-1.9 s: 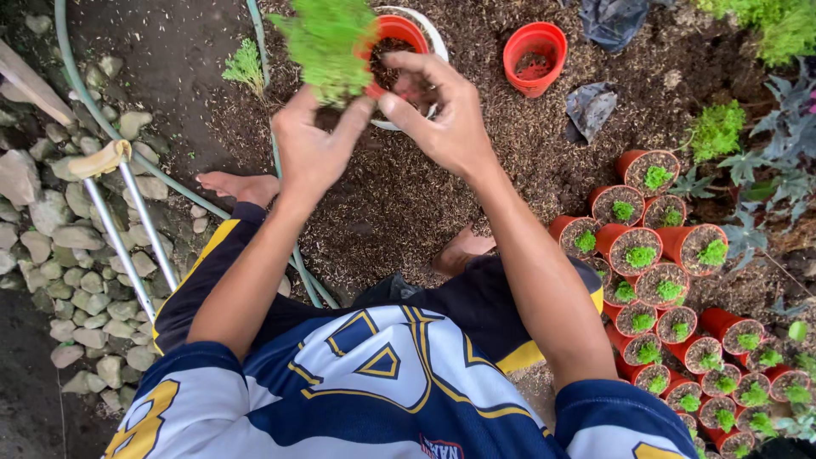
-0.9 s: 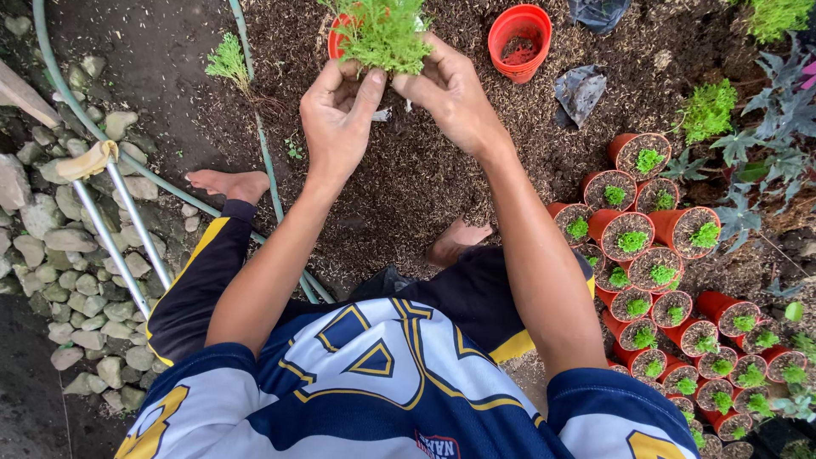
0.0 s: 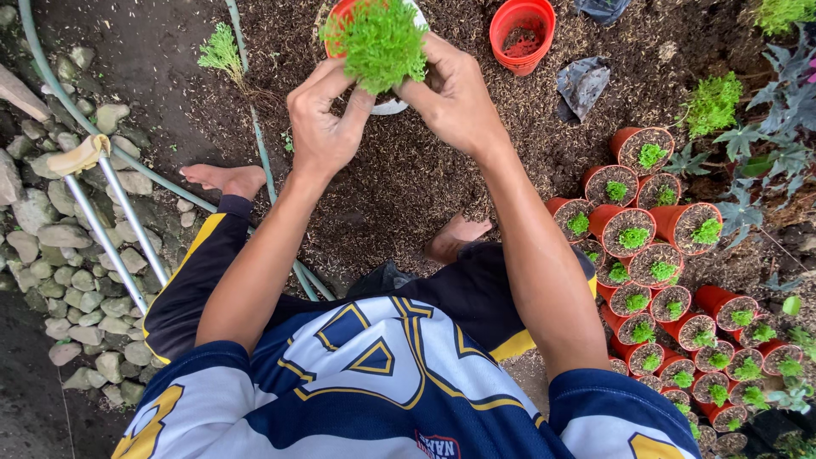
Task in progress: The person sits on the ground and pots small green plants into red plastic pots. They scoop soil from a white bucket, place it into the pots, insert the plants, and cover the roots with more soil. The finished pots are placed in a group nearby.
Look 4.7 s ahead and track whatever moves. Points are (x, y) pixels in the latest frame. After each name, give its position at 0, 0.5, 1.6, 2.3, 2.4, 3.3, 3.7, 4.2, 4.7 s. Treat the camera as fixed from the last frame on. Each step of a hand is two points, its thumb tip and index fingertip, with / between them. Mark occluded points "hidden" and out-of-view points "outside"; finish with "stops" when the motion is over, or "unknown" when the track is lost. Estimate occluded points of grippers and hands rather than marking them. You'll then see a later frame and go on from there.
small green leafy plant: (381, 46) (386, 72) (386, 67) (406, 61) (407, 62) (409, 37) (431, 13) (384, 56) (379, 55)
left hand: (371, 84)/(372, 64) (378, 102)/(375, 75) (360, 87)/(359, 74) (372, 94)/(364, 67) (375, 96)/(366, 62) (372, 75)/(365, 53) (337, 15)/(344, 12) (333, 8)/(330, 19) unknown
right hand: (397, 82)/(382, 49) (378, 111)/(374, 79) (350, 90)/(361, 58) (373, 82)/(375, 70) (375, 84)/(375, 74) (371, 47)/(371, 43) outside (399, 62)/(372, 24) (383, 71)/(376, 32)

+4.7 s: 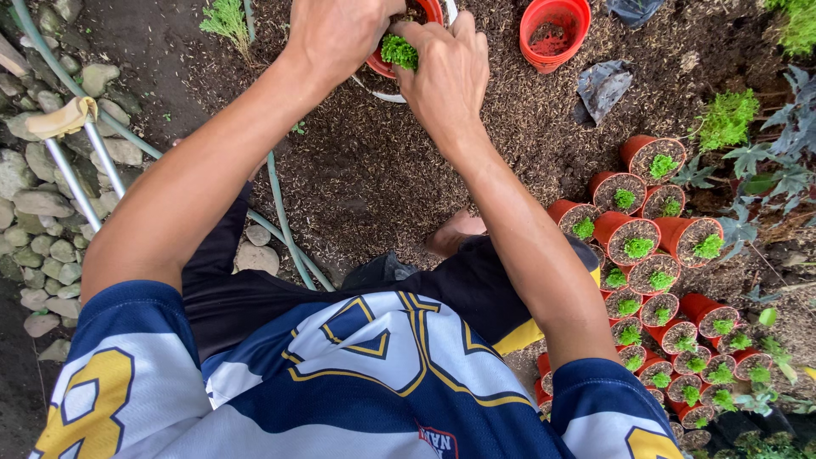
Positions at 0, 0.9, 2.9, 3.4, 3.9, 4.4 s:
small green leafy plant: (399, 51) (399, 43) (398, 45) (402, 46) (404, 38) (408, 24)
right hand: (402, 68)/(399, 26) (405, 61)/(406, 25) (399, 64)/(411, 28) (409, 63)/(417, 35) (399, 56)/(415, 9) (415, 43)/(420, 5)

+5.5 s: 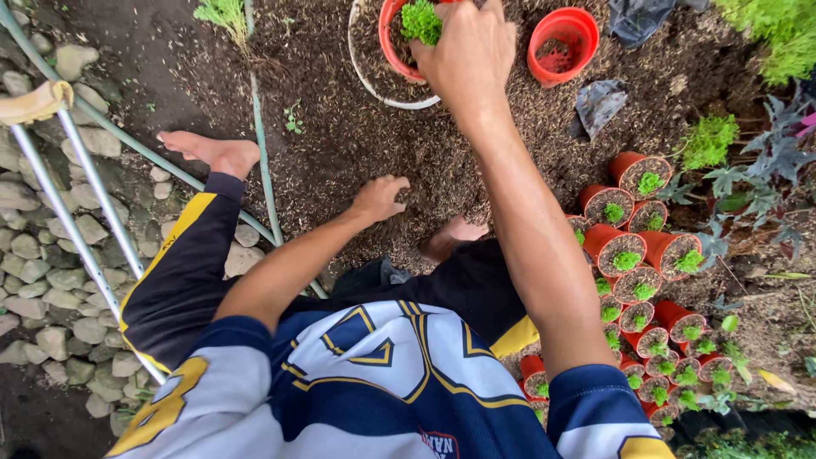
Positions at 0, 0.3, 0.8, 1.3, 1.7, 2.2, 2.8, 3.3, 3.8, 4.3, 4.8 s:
small green leafy plant: (420, 22) (420, 22) (423, 20) (425, 20) (423, 23) (420, 31) (419, 33) (414, 29) (411, 37) (407, 33) (418, 40)
left hand: (416, 205)/(420, 179) (397, 161)/(399, 152) (353, 75)/(373, 70) (377, 63)/(365, 8) (384, 85)/(371, 0) (385, 79)/(395, 47) (432, 208)/(447, 160) (410, 209)/(411, 190) (399, 104)/(404, 96) (409, 86)/(414, 78) (429, 123)/(421, 65)
right hand: (418, 46)/(442, 11) (413, 41)/(440, 7) (409, 35)/(438, 4) (414, 35)/(439, 6) (417, 40)/(439, 4) (417, 54)/(437, 15) (422, 51)/(437, 11) (420, 43)/(442, 7) (417, 37)/(426, 38) (411, 40)/(422, 44) (407, 39)/(419, 46)

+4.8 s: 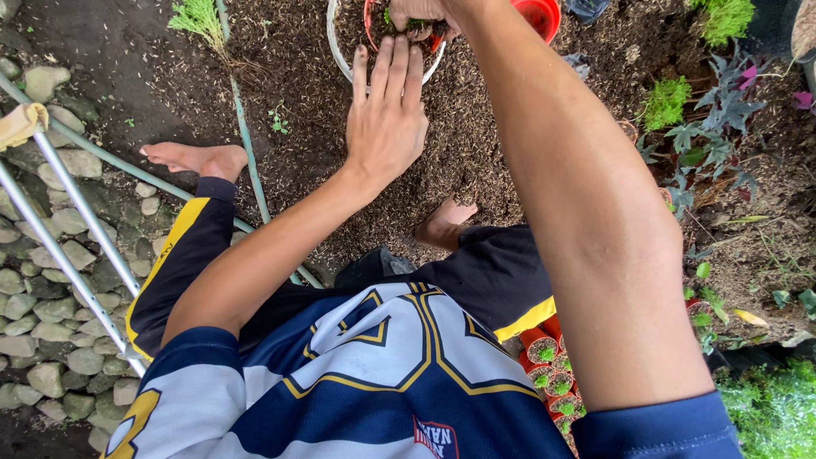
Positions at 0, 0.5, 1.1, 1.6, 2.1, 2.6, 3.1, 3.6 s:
small green leafy plant: (405, 19) (410, 21) (415, 24) (415, 24) (415, 24) (403, 29) (403, 33) (407, 36)
left hand: (418, 102)/(406, 47) (425, 94)/(420, 49) (413, 72)/(425, 57) (439, 160)/(468, 132) (427, 172)/(427, 157) (352, 94)/(351, 85) outside outside

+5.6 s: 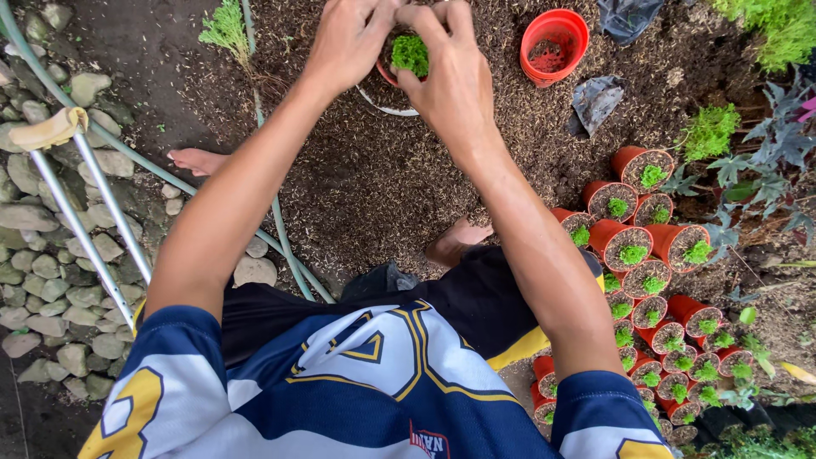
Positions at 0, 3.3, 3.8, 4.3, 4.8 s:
left hand: outside (392, 69)/(351, 22) (341, 14)/outside (423, 233)/(450, 205) (405, 191)/(404, 176)

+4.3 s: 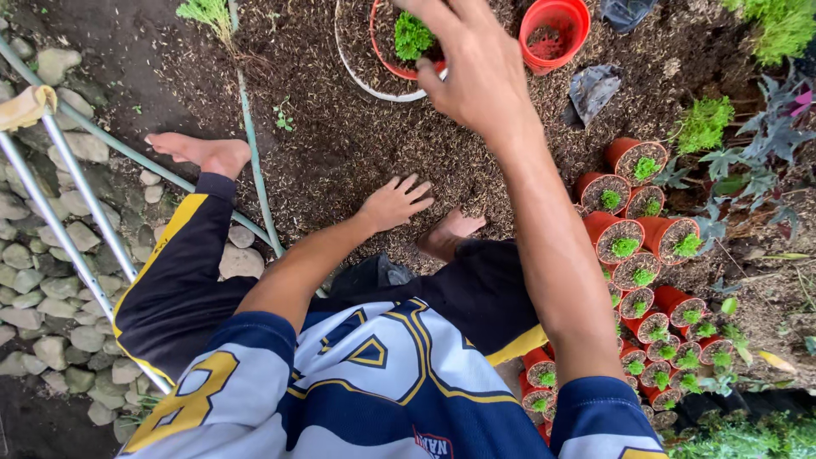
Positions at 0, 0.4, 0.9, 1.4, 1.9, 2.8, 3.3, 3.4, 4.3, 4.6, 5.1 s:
small green leafy plant: (412, 36) (414, 45) (423, 26) (427, 21) (425, 21) (417, 27) (417, 27) (417, 27) (410, 15) stops
left hand: (415, 223)/(444, 195) (397, 180)/(396, 165) (377, 80)/(369, 42) (401, 94)/(356, 10) (419, 93)/(383, 22) outside (395, 232)/(406, 200) (388, 223)/(396, 205) (406, 89)/(408, 51) (413, 114)/(374, 45) (421, 121)/(413, 60)
right hand: (430, 63)/outside (400, 53)/(403, 32) (411, 28)/(410, 5) (413, 24)/(412, 1) (413, 16)/outside (452, 25)/(455, 20) (419, 67)/outside (414, 61)/outside (408, 19)/(435, 10) (409, 21)/(428, 9) (408, 16)/outside

